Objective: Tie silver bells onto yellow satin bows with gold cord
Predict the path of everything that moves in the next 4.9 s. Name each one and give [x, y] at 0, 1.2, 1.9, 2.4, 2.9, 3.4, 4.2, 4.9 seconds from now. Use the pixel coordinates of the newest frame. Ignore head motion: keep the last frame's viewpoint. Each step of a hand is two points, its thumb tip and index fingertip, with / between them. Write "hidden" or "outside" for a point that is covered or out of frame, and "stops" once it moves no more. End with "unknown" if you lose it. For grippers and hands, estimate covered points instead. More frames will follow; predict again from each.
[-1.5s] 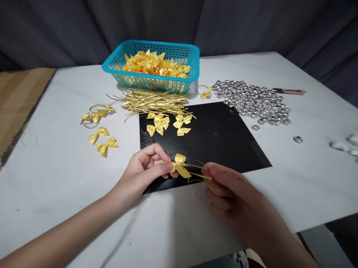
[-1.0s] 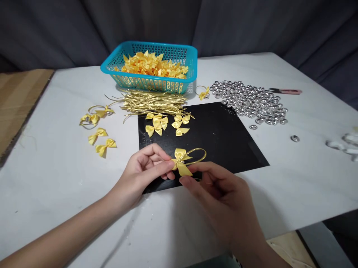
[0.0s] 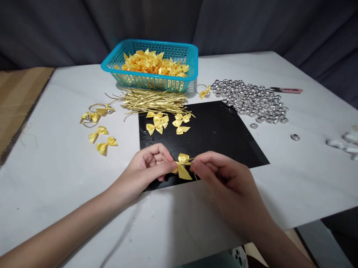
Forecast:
yellow satin bow with silver bell and gold loop: [182, 165] [174, 158] [178, 166] [183, 161] [184, 161] [190, 158] [185, 161] [176, 159]
needle with yellow thread: [196, 175] [204, 166] [193, 178] [185, 188] [185, 177] [200, 173] [197, 174] [234, 166]
left hand: [179, 163]/[170, 166] [171, 159]/[163, 159] [174, 164]/[169, 168] [180, 166]/[173, 151] [181, 164]/[172, 153] [177, 162]/[169, 155] [180, 165]/[181, 174] [176, 160]/[174, 167]
right hand: [192, 162]/[190, 176] [213, 164]/[215, 185] [179, 173]/[182, 189] [181, 168]/[188, 187] [181, 166]/[187, 169] [188, 164]/[197, 171] [187, 156]/[194, 171] [237, 127]/[230, 134]

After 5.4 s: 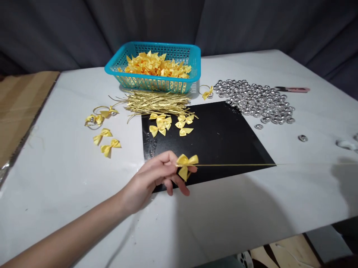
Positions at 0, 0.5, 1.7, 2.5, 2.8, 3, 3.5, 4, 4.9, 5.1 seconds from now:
yellow satin bow with silver bell and gold loop: [186, 165] [182, 171] [178, 171] [181, 171] [187, 174] [182, 167] [184, 162] [185, 164] [184, 158] [186, 163]
needle with yellow thread: hidden hidden hidden [190, 149] [194, 165] [197, 176] [198, 177] [197, 176] [196, 175] [198, 178]
left hand: [180, 164]/[175, 172] [176, 173]/[184, 179] [176, 174]/[188, 180] [180, 178]/[188, 182] [186, 177]/[179, 186] [179, 181]/[175, 187] [177, 178]/[176, 185] [178, 180]/[179, 188] [178, 178]/[184, 178] [173, 176]/[185, 171]

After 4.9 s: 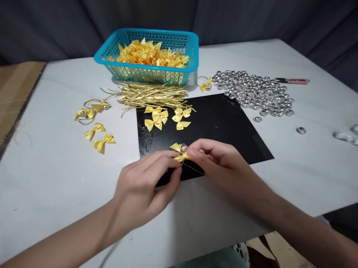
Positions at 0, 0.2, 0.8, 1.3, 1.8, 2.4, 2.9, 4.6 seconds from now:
yellow satin bow with silver bell and gold loop: [181, 152] [183, 157] [179, 168] [181, 157] [184, 162] [184, 172] [187, 174] [181, 169]
needle with yellow thread: [194, 169] [195, 172] hidden hidden hidden hidden [196, 144] [234, 139]
left hand: [174, 173]/[181, 172] [169, 170]/[181, 165] [181, 164]/[184, 158] [178, 160]/[178, 154] [184, 164]/[178, 163] [182, 166]/[182, 175] [180, 165]/[179, 174] [168, 169]/[179, 181]
right hand: [187, 150]/[187, 163] [187, 152]/[189, 165] [186, 160]/[192, 174] [188, 163]/[192, 168] [189, 164]/[189, 173] [187, 169]/[197, 179] [202, 164]/[194, 157] unknown

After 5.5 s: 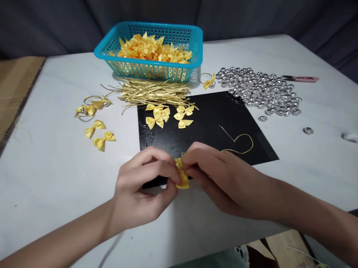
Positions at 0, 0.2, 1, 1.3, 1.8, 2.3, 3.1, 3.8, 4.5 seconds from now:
yellow satin bow with silver bell and gold loop: [181, 173] [182, 174] [184, 170] [183, 168] [184, 169] [183, 179] [183, 185] [187, 171] [189, 170]
left hand: [171, 174]/[182, 186] [171, 173]/[183, 186] [175, 175]/[186, 182] [174, 174]/[182, 183] [175, 169]/[177, 171] [179, 169]/[181, 171] [183, 174]/[184, 177] [185, 171]/[180, 169] [184, 172]/[185, 174]
right hand: [192, 171]/[187, 175] [189, 167]/[191, 177] [189, 160]/[193, 172] [191, 166]/[197, 168] [188, 160]/[189, 172] [192, 173]/[187, 171] [193, 180]/[194, 182] [192, 168]/[190, 168] [195, 161]/[196, 170]

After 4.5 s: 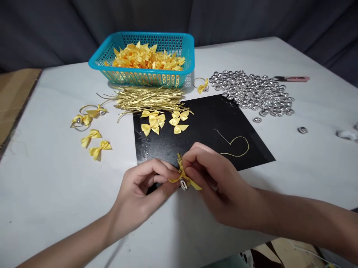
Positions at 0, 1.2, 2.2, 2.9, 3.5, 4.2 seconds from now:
yellow satin bow with silver bell and gold loop: [183, 178] [175, 170] [177, 166] [173, 171] [175, 169] [176, 165]
left hand: [179, 180]/[179, 183] [172, 174]/[172, 183] [171, 177]/[174, 176] [171, 172]/[173, 175] [171, 168]/[172, 172] [170, 169]/[174, 167]
right hand: [189, 169]/[190, 178] [182, 163]/[183, 172] [179, 165]/[182, 175] [179, 167]/[181, 176] [180, 165]/[181, 173] [180, 161]/[183, 171]

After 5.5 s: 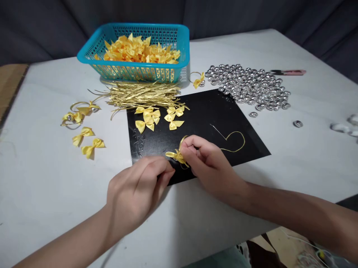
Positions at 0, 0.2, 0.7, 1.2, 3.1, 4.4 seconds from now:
yellow satin bow with silver bell and gold loop: [178, 156] [176, 160] [171, 170] [152, 168] [149, 148] [146, 178]
needle with yellow thread: [228, 138] [228, 138] [228, 138] [228, 138] hidden [189, 172]
left hand: [165, 167]/[169, 170] [170, 169]/[171, 154] [163, 163]/[169, 166] [153, 158]/[151, 162] [158, 151]/[162, 158] [149, 181]/[158, 173]
right hand: [179, 149]/[184, 159] [176, 150]/[183, 161] [180, 148]/[183, 146] [167, 180]/[173, 179] unknown

